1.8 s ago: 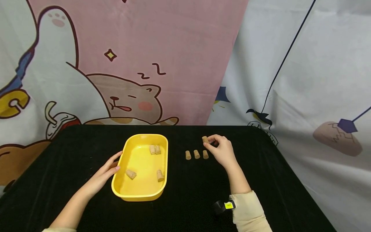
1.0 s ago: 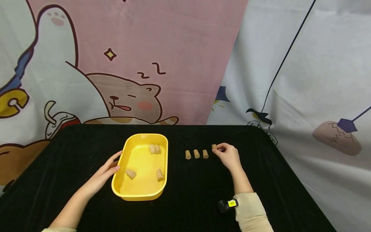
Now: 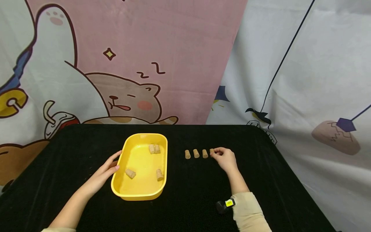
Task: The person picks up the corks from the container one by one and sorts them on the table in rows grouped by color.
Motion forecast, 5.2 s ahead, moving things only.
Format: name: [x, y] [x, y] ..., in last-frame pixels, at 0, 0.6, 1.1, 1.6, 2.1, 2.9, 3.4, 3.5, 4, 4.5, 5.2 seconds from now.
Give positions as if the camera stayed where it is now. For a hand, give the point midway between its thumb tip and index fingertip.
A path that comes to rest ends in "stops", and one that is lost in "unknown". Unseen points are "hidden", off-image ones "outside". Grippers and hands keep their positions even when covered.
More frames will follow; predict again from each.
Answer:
right hand: [217, 152] [215, 150] [216, 149] [212, 141] [191, 146] [148, 167] [137, 172] [135, 172] [133, 174] [133, 174] [137, 171]

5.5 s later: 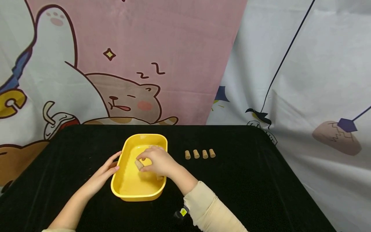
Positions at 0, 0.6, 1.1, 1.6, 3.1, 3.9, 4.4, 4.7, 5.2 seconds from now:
light tan cork: [139, 164] [157, 161] [177, 161] [185, 162] [188, 166] stops
right hand: [141, 166] [159, 162] [179, 162] [188, 164] [192, 163] [165, 164] [158, 169] [157, 172] [158, 175]

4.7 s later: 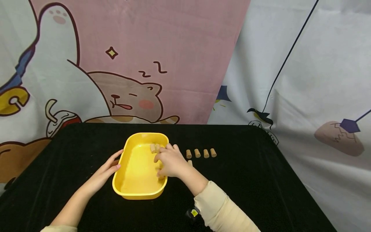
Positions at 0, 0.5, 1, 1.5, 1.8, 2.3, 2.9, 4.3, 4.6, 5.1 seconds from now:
light tan cork: [161, 175] [159, 173] [159, 173] [158, 171] [157, 167] [159, 161] [173, 157] [198, 163] stops
right hand: [159, 170] [159, 174] [161, 176] [158, 174] [158, 171] [160, 163] [175, 159] [201, 163] stops

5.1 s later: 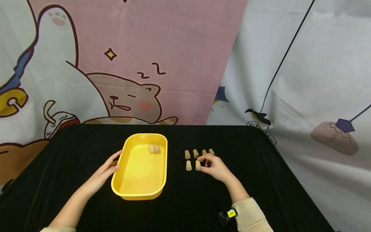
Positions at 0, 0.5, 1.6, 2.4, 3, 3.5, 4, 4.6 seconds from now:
right hand: [202, 165] [201, 163] [167, 149] [159, 148] stops

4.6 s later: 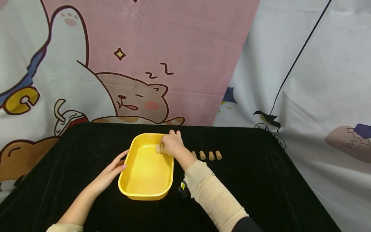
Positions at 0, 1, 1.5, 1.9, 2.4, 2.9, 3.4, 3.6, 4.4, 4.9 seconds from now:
light tan cork: [162, 148] [165, 140] [172, 138] [182, 143] [196, 150] [208, 159] [214, 165] [214, 166] stops
right hand: [165, 149] [167, 139] [173, 138] [184, 144] [199, 151] [211, 160] [217, 165] [218, 166] [218, 168] [215, 161]

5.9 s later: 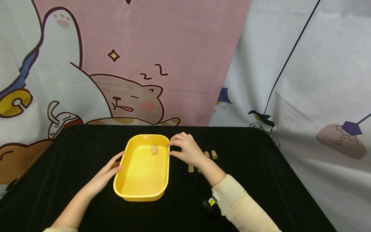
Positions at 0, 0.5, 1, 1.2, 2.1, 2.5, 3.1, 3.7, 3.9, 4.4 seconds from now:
light tan cork: [154, 150] [154, 150] [154, 150] [154, 150] [153, 150] [153, 150] [151, 145] [156, 146] [160, 146] [181, 149]
right hand: [172, 150] [160, 147] [156, 149] [155, 150] [155, 149] [153, 150] [153, 146] [159, 146] [164, 147] [184, 151]

